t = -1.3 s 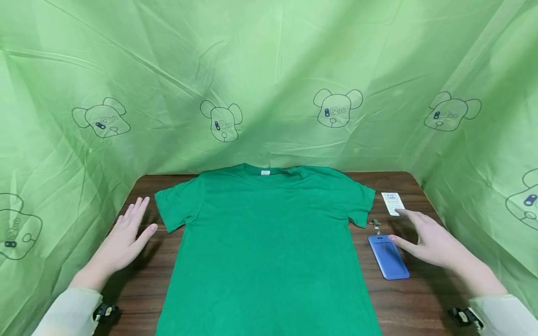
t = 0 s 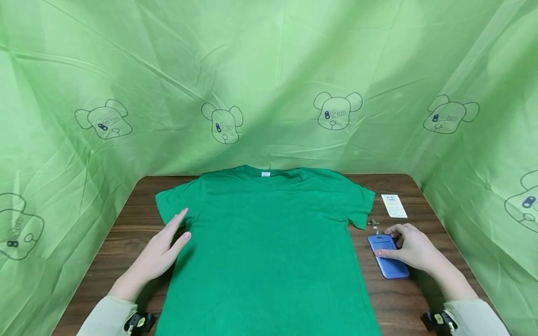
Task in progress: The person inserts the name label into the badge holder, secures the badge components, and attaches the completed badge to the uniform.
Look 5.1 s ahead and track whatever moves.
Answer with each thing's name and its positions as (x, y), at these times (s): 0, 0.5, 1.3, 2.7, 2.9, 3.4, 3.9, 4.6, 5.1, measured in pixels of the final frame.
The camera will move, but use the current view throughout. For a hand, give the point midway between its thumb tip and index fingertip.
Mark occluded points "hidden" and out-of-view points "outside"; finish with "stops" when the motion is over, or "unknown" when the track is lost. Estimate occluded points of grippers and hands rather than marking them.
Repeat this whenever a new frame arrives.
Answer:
blue badge holder: (388, 257) (388, 258) (387, 256) (355, 225) (344, 218) (313, 209) (301, 213) (295, 215) (293, 219)
metal badge clip: (374, 225) (380, 227) (380, 225) hidden hidden (314, 185) (300, 186) (293, 187) (298, 186)
left hand: (184, 224) (204, 217) (241, 214) (271, 208) (270, 197) (273, 188) (282, 194) (285, 199) (286, 202)
right hand: (383, 246) (385, 247) (386, 246) (358, 208) (347, 201) (318, 194) (304, 198) (296, 199) (299, 196)

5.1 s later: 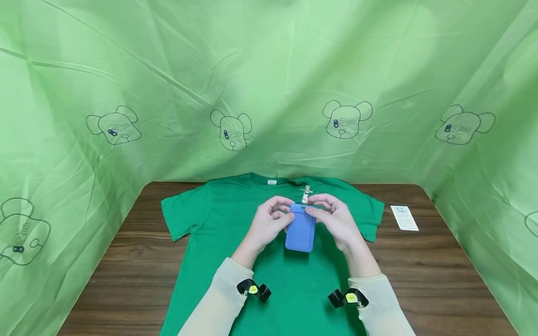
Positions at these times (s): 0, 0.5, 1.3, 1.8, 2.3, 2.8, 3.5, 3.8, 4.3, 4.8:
blue badge holder: (301, 228) (296, 231) (296, 227) (295, 220) (299, 218) (300, 217) (298, 216) (298, 216) (298, 218) (297, 220)
right hand: (307, 205) (309, 201) (307, 199) (312, 197) (313, 194) (309, 197) (301, 203) stops

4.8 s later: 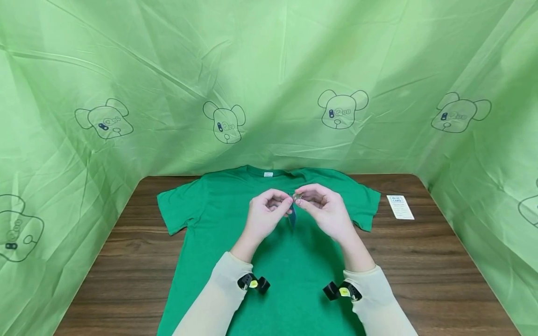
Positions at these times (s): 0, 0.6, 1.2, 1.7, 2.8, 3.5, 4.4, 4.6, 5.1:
blue badge holder: (293, 213) (289, 206) (289, 202) (290, 200) (285, 189) (289, 189) (290, 198) (290, 201) (293, 208)
left hand: (290, 201) (287, 200) (287, 200) (289, 200) (288, 198) (285, 195) (282, 194) (282, 195) (283, 198)

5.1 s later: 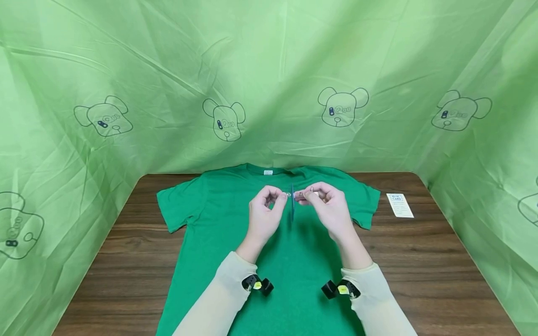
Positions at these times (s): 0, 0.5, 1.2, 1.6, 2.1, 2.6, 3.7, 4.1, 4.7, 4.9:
metal badge clip: (303, 193) (304, 193) (306, 198) (310, 198) (314, 198) (320, 194) (373, 194) (380, 205) (391, 222) (388, 225)
left hand: (283, 196) (287, 195) (298, 201) stops
right hand: (302, 193) (302, 192) (302, 198) (302, 199) (305, 198) (314, 196) (367, 196) (370, 204) (390, 221) (386, 225)

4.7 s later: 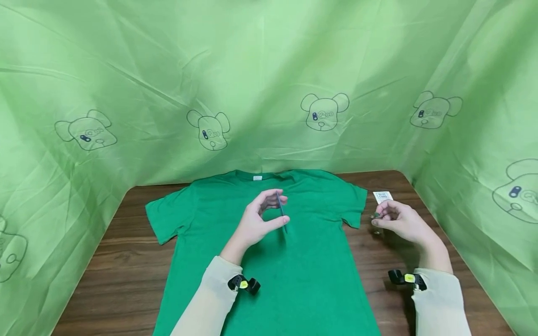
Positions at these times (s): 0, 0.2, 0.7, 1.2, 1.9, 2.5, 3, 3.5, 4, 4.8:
blue badge holder: (281, 209) (281, 209) (281, 209) (281, 211) (277, 207) (272, 204) stops
left hand: (284, 206) (284, 205) (284, 206) (285, 207) (283, 204) (281, 201) (281, 201) (271, 197) (257, 197) (257, 198)
right hand: (376, 219) (373, 223) (367, 223) (368, 219) (352, 209) (319, 197) (288, 192) (286, 202) (288, 201) (289, 197)

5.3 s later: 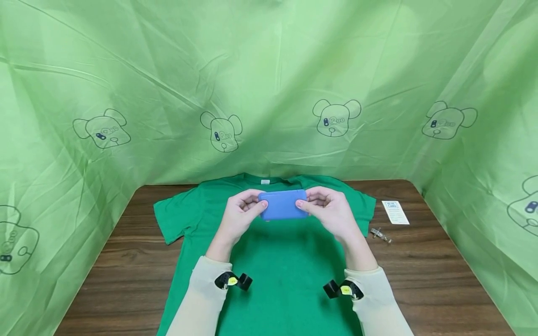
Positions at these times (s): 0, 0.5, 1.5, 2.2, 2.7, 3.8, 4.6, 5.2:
blue badge holder: (283, 204) (283, 204) (286, 204) (287, 205) (288, 205) (289, 205) (291, 203) (294, 201)
right hand: (298, 201) (299, 200) (301, 200) (304, 200) (306, 199) (309, 199) (313, 196) (319, 192)

